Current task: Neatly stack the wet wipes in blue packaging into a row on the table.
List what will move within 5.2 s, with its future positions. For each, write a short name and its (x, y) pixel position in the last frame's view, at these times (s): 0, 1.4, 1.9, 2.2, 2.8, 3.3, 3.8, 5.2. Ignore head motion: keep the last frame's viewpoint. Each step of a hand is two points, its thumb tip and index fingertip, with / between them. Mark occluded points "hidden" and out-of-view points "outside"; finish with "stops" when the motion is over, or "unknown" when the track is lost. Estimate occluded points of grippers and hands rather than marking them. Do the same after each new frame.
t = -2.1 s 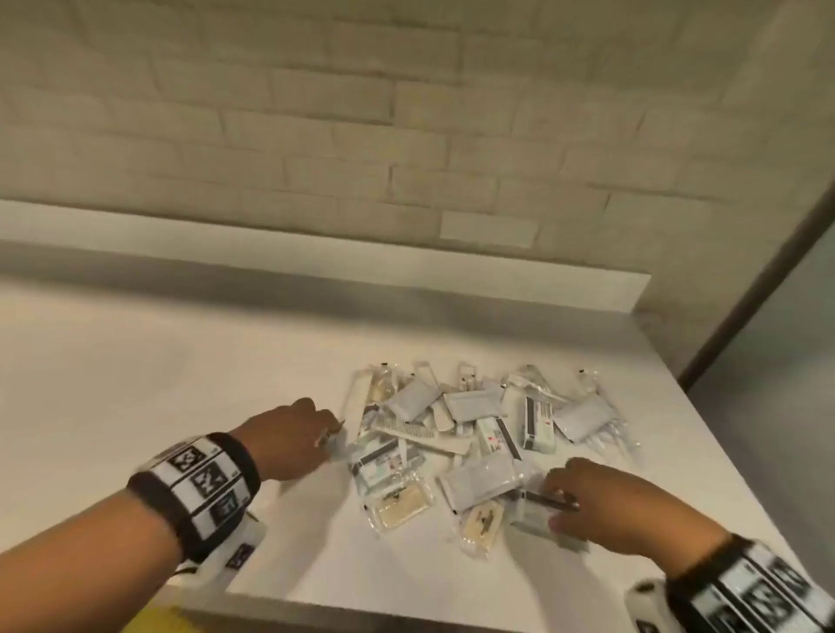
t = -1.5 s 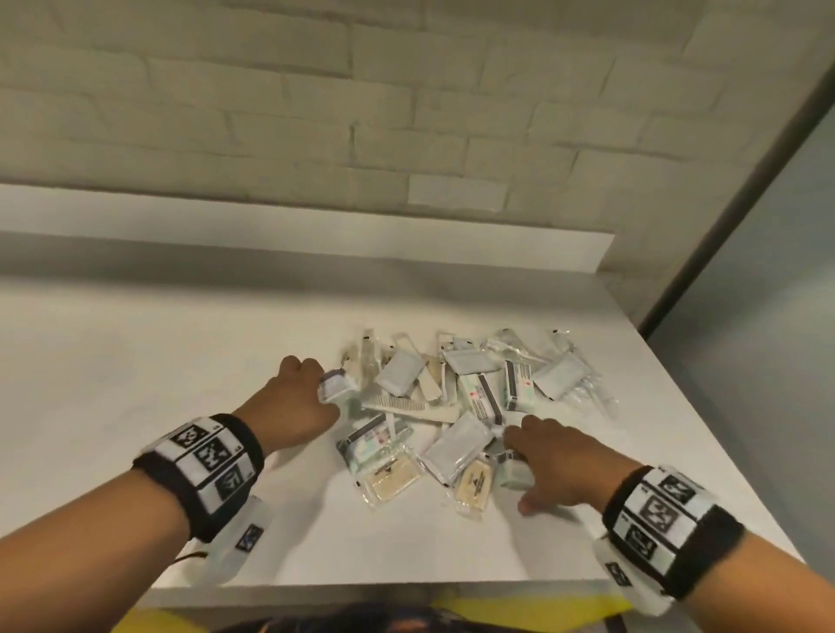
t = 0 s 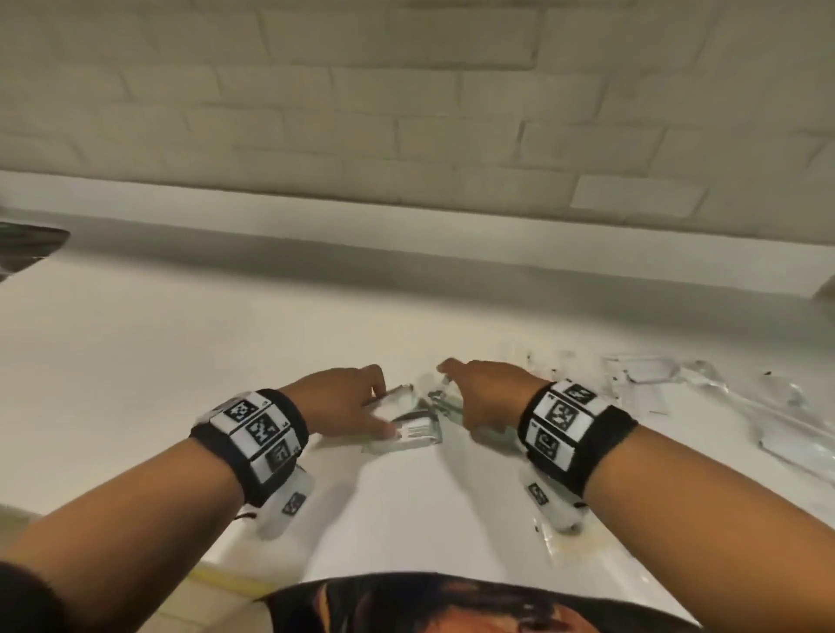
blue wet wipe pack: (404, 431) (400, 453) (403, 462) stops
blue wet wipe pack: (444, 398) (410, 391) (410, 428) stops
blue wet wipe pack: hidden hidden (477, 391) (430, 390) (411, 399) (422, 398) (421, 401) (429, 400)
blue wet wipe pack: hidden hidden hidden hidden hidden (474, 366) (446, 354) (427, 372)
blue wet wipe pack: (753, 447) (753, 447) (753, 447) (753, 447) (753, 447) (753, 447) (753, 447) (496, 401)
left hand: (394, 433)/(381, 402) (382, 439)/(395, 372) (388, 451)/(398, 415) (390, 442)/(397, 414) (386, 436)/(393, 422) (413, 415)/(422, 371) (398, 384)/(412, 385) (409, 389)/(428, 376)
right hand: (467, 413)/(441, 361) (420, 409)/(429, 386) (494, 407)/(485, 356) (431, 398)/(441, 380) (430, 405)/(422, 389) (475, 389)/(486, 348) (464, 357)/(460, 347) (499, 384)/(516, 398)

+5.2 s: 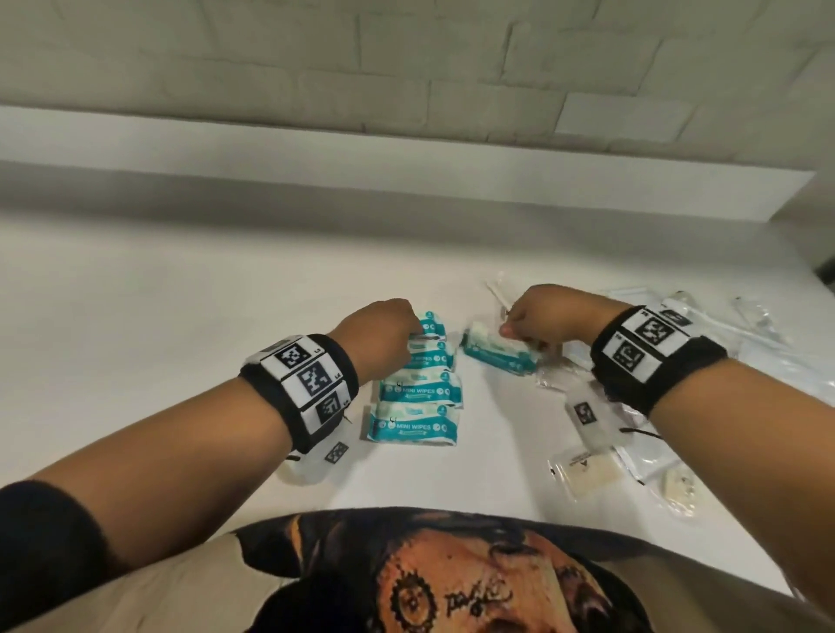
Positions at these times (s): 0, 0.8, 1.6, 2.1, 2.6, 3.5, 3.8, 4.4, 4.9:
blue wet wipe pack: (412, 424) (412, 424) (440, 329) (441, 255) (427, 256) stops
blue wet wipe pack: (420, 388) (420, 388) (445, 304) (441, 234) (429, 235) stops
blue wet wipe pack: (428, 355) (430, 359) (431, 282) (428, 217) (429, 214) (429, 214) (427, 210) (427, 212) (428, 217)
blue wet wipe pack: (428, 326) (433, 331) (419, 260) (426, 198) stops
blue wet wipe pack: (498, 350) (407, 307) (419, 250) (426, 192) stops
left hand: (406, 345)/(423, 329) (410, 353)/(425, 342) (432, 330)/(437, 297) (425, 249)/(432, 237) (410, 133)/(395, 177) (388, 169)/(429, 196) (387, 165)/(433, 197) (386, 178)/(437, 200) (390, 159)/(419, 177)
right hand: (501, 332)/(517, 344) (429, 310)/(408, 293) (438, 258)/(428, 244) (441, 214)/(437, 186) (478, 170)/(469, 183) (466, 190)/(445, 205) (464, 190)/(438, 195) (441, 262)/(434, 234) (447, 188)/(448, 202)

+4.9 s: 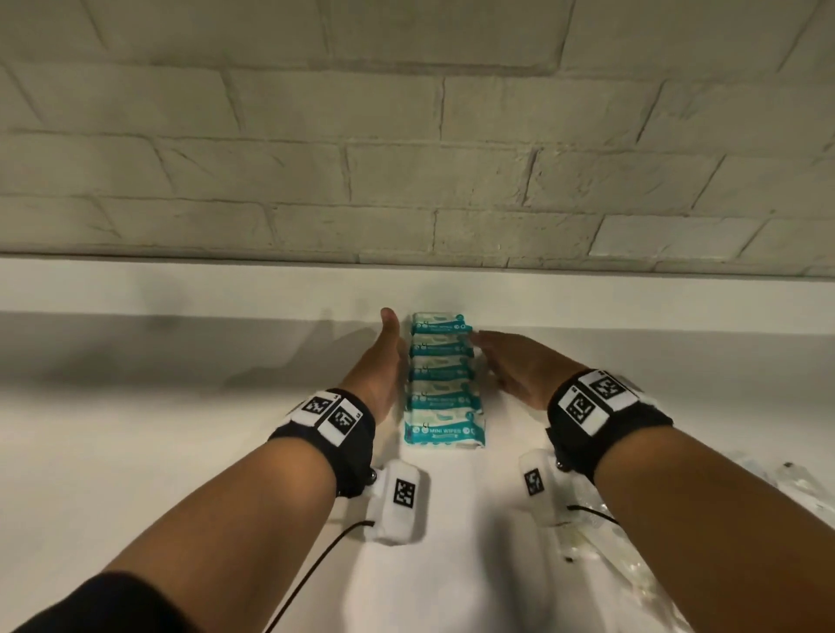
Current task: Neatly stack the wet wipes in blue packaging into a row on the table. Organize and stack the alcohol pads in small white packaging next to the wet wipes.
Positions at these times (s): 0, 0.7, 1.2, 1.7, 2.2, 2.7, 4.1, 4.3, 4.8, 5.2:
bunch of white alcohol pads: hidden hidden (701, 581) (675, 554) (759, 581) outside (777, 609) (791, 540) outside outside
white alcohol pad packet: hidden hidden hidden hidden outside outside (761, 500) outside outside outside
left hand: (391, 309)/(428, 329) (423, 347)/(397, 334) (650, 605)/(630, 520) (703, 568)/(645, 504) (747, 607)/(721, 575) outside outside (820, 572)/(765, 544) outside outside
right hand: (465, 338)/(465, 347) (522, 372)/(521, 371) outside/(733, 573) outside outside outside (807, 530)/(764, 471) outside/(834, 465) outside outside

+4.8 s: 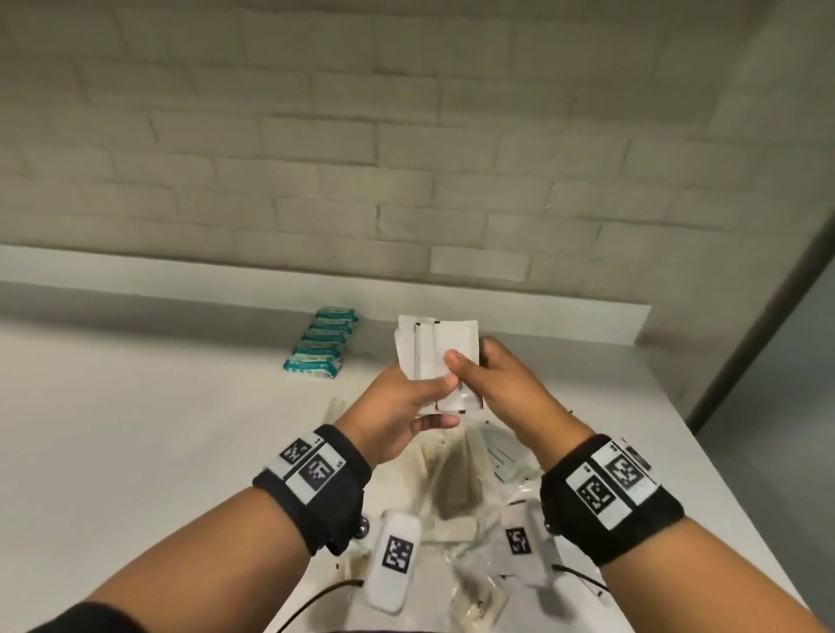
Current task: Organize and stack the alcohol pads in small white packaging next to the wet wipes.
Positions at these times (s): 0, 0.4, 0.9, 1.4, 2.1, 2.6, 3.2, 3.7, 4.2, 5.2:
bunch of white alcohol pads: (437, 362) (396, 353) (381, 332) (399, 344) (403, 348) (359, 335) (380, 345) (352, 321) (351, 322) (415, 353)
white alcohol pad packet: (468, 362) (439, 357) (437, 347) (434, 364) (449, 363) (462, 354) (452, 338) (441, 387) (446, 363) hidden
left hand: (456, 375)/(461, 353) (406, 338)/(431, 342) (413, 354)/(419, 331) (423, 370)/(430, 353) (422, 359)/(432, 358) (391, 347)/(393, 335) (398, 347)/(405, 339) (393, 341)/(386, 331) (398, 342)/(402, 337) (408, 332)/(430, 343)
right hand: (441, 347)/(444, 353) (465, 366)/(422, 322) (429, 353)/(465, 291) (440, 379)/(456, 302) (425, 359)/(422, 344) (457, 368)/(454, 367) (433, 340)/(432, 322) (445, 400)/(430, 392) (429, 364)/(426, 338) (417, 361)/(410, 336)

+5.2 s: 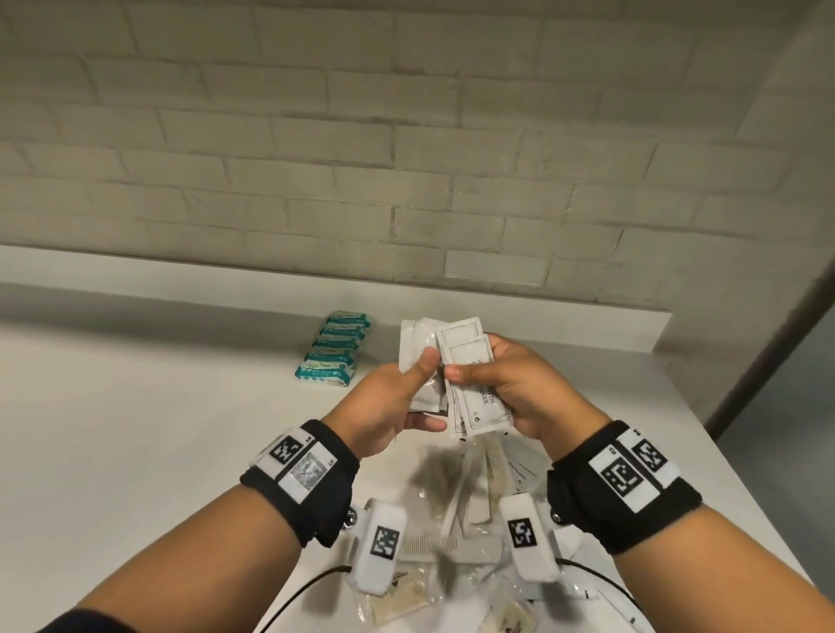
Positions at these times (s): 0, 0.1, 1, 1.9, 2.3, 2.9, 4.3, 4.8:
bunch of white alcohol pads: (444, 369) (448, 370) (508, 357) (507, 373) (455, 366) (419, 369) (418, 374) (422, 377)
left hand: (437, 347)/(458, 358) (434, 343)/(462, 361) (407, 350)/(406, 339) (418, 388)/(433, 380) (429, 324)/(440, 336) (435, 360)/(454, 356) (416, 331)/(440, 342) (421, 358)/(420, 351)
right hand: (446, 377)/(437, 350) (449, 372)/(442, 347) (492, 356)/(489, 342) (493, 374)/(490, 353) (442, 367)/(437, 339) (423, 367)/(441, 312) (395, 421)/(440, 297) (422, 414)/(418, 391)

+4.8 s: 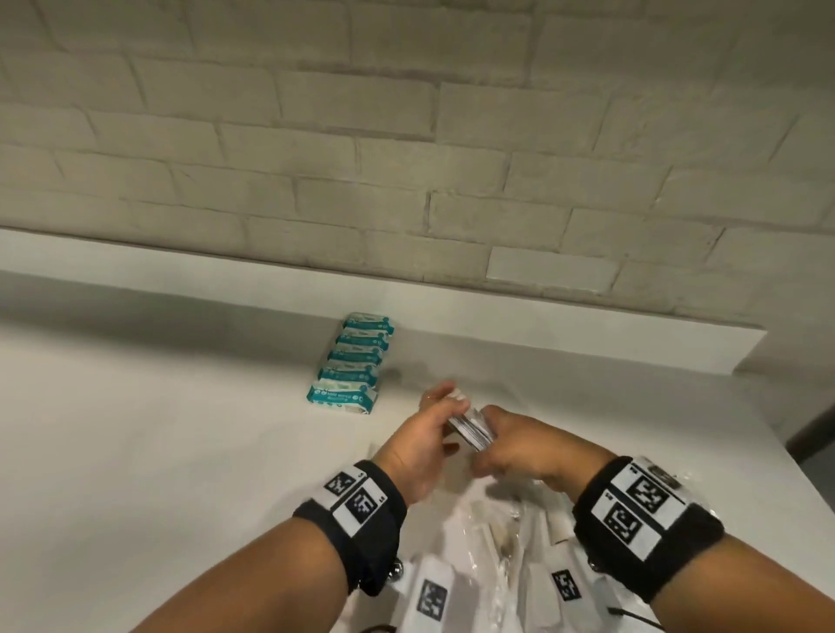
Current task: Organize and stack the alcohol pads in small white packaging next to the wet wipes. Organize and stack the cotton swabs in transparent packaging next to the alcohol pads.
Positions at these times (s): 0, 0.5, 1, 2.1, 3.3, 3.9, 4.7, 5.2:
bunch of white alcohol pads: (471, 424) (464, 399) (457, 357) (450, 337) stops
clear cotton swab packet: (419, 468) (419, 468) (419, 468) (419, 468) (446, 493) (460, 509) (496, 521) (504, 534)
clear cotton swab packet: hidden hidden hidden hidden (560, 553) (557, 571) (588, 555) (580, 592)
left hand: (471, 399)/(466, 384) (451, 412)/(451, 386) (435, 347)/(440, 334) (424, 315)/(421, 323) (432, 495)/(431, 471) (462, 514)/(446, 511) (513, 553)/(474, 504) (538, 583)/(479, 512)
right hand: (470, 473)/(463, 436) (469, 428)/(473, 391) (467, 365)/(469, 341) (474, 337)/(474, 338) (556, 575)/(527, 511) (566, 598)/(535, 533) (588, 585)/(566, 517) (592, 619)/(575, 593)

